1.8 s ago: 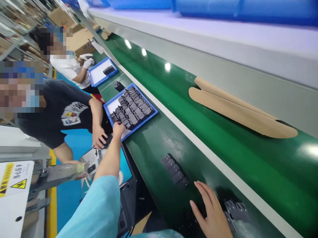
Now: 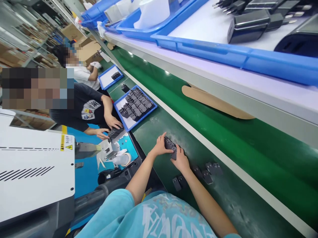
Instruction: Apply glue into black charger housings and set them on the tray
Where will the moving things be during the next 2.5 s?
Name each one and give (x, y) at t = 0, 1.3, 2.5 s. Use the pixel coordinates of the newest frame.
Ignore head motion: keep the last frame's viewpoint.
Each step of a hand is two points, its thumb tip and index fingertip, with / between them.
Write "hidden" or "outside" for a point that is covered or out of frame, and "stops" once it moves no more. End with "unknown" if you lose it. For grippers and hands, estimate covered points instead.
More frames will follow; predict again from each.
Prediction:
row of black charger housings: (170, 147) (140, 125) (140, 124)
left hand: (173, 152)/(166, 133) (136, 124)/(132, 126) (164, 139)/(158, 137)
right hand: (173, 158)/(176, 145) (144, 125)/(144, 123) (307, 189)/outside

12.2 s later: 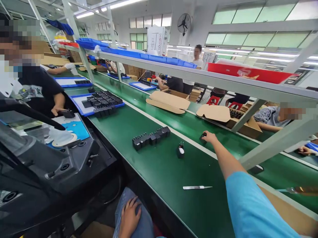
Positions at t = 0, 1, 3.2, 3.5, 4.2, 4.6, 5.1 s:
black charger housing with white glue: (204, 137) (174, 140) stops
black charger housing with white glue: (256, 170) (256, 170) (184, 135) (180, 138) (183, 137) (185, 137) (186, 137)
right hand: (201, 137)/(203, 135) (171, 145)/(173, 137) (182, 136)/(183, 134) (180, 136)/(182, 135) (181, 139)/(184, 136) stops

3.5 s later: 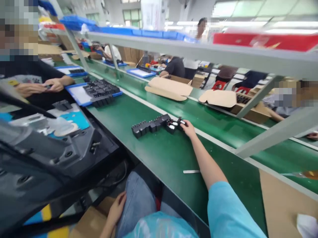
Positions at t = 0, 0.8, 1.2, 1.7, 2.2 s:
black charger housing with white glue: (182, 124) (185, 123) (187, 123) stops
left hand: (128, 192)/(128, 192) (132, 203)/(129, 208) (128, 210)/(123, 214) (126, 212)/(119, 218) (127, 214)/(119, 221)

